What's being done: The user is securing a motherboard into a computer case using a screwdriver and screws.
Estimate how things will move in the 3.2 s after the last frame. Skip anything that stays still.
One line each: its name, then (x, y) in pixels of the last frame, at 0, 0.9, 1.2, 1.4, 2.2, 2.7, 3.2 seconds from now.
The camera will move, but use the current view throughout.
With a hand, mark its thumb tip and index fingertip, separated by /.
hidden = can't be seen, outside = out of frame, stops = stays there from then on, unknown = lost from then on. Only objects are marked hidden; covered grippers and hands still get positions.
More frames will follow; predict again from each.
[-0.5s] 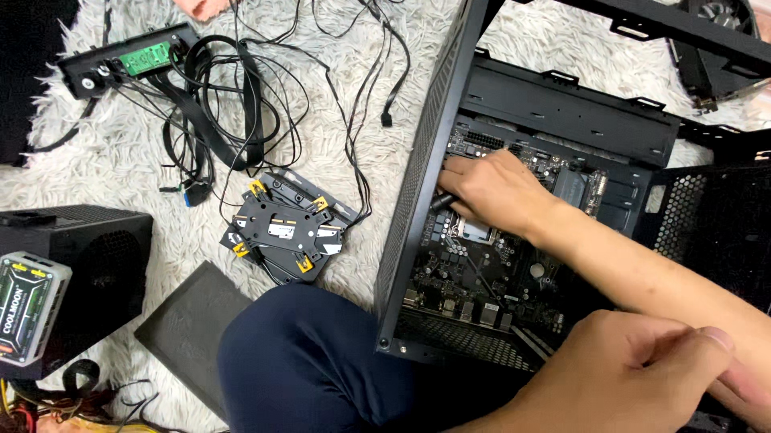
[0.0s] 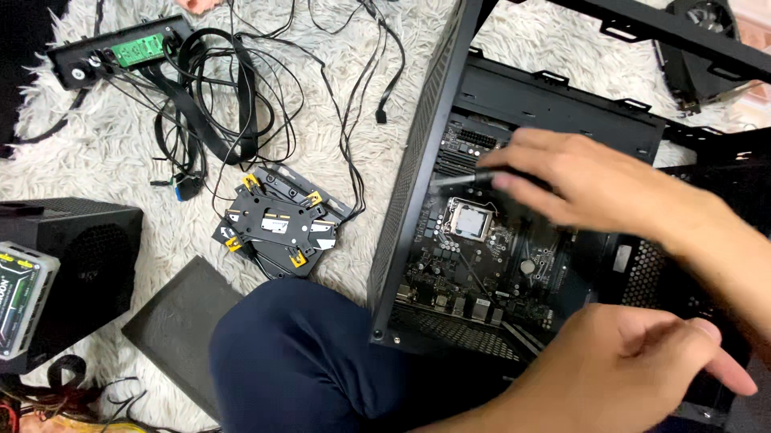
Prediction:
left hand: (707, 333)/(744, 387) (588, 279)/(621, 267) (599, 298)/(623, 272) (603, 292)/(624, 279) (551, 261)/(573, 240) (540, 227)/(595, 290) (562, 236)/(578, 293)
right hand: (495, 195)/(475, 165) (479, 160)/(478, 167) (481, 169)/(486, 174) (440, 174)/(447, 174) (450, 180)/(434, 174) (453, 179)/(432, 174) (446, 172)/(467, 169)

